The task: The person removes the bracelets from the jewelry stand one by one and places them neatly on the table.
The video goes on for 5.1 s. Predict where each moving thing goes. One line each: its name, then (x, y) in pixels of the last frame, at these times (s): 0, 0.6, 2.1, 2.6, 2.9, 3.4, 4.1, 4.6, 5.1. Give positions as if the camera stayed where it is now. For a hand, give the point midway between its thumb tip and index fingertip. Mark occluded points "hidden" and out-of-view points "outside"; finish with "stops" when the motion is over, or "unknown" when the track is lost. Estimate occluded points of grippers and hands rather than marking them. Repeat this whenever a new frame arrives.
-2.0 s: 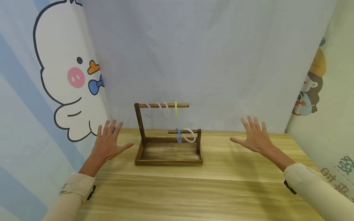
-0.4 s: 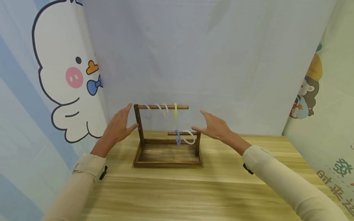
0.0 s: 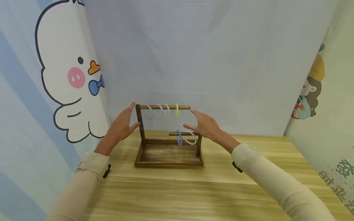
yellow bracelet: (178, 111) (178, 111) (176, 111) (178, 112) (182, 112) (188, 112) (189, 120) (177, 127) (165, 137)
right hand: (185, 117) (176, 115) (178, 113) (180, 112) (184, 112) (189, 112) (191, 119) (180, 125) (169, 135)

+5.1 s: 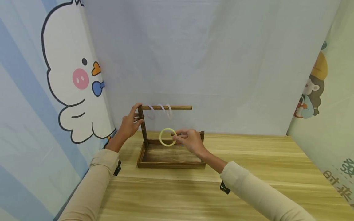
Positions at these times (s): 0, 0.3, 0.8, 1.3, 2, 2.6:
yellow bracelet: (168, 137) (161, 145) (152, 163) (148, 172) (146, 174) (145, 176)
right hand: (172, 134) (165, 141) (157, 157) (153, 166) (152, 169) (152, 169)

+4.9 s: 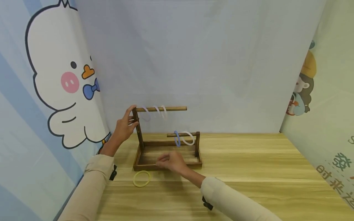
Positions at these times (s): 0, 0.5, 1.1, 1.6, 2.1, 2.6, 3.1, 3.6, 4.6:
right hand: (157, 159) (158, 150) (159, 139) (161, 128) (162, 125) (163, 123) (165, 121) (163, 117) (163, 116)

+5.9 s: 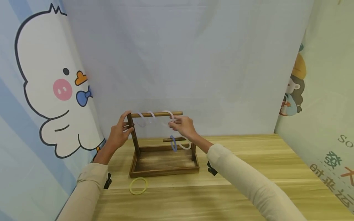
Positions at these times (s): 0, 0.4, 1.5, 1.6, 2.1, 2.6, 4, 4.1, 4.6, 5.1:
translucent pale pink bracelet: (167, 118) (172, 118) (182, 119) (183, 118) (183, 123) (177, 127) (159, 153) (159, 157) (157, 169) (157, 180)
right hand: (168, 120) (172, 120) (182, 119) (183, 119) (184, 122) (178, 124) (162, 147) (161, 150) (159, 162) (158, 172)

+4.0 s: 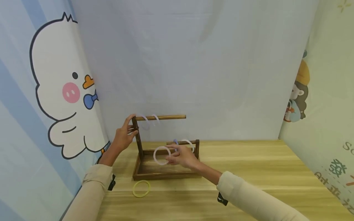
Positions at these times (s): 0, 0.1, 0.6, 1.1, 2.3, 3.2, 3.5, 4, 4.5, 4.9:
translucent pale pink bracelet: (162, 155) (162, 159) (160, 172) (160, 182) (159, 186) stops
right hand: (165, 150) (164, 153) (162, 165) (161, 174) (163, 178) (164, 179) (165, 179) (163, 170) (161, 156) (159, 150)

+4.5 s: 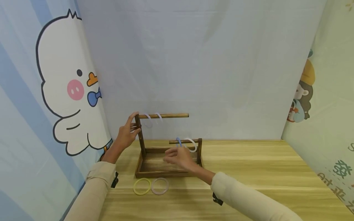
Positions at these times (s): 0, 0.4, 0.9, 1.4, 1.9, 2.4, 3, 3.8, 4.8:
translucent pale lavender bracelet: (159, 120) (159, 120) (159, 120) (159, 120) (159, 120) (159, 120) (160, 121) (165, 121) (177, 122)
right hand: (164, 154) (161, 148) (162, 141) (163, 137) (163, 131) (162, 126) (162, 123) (166, 123) (177, 122)

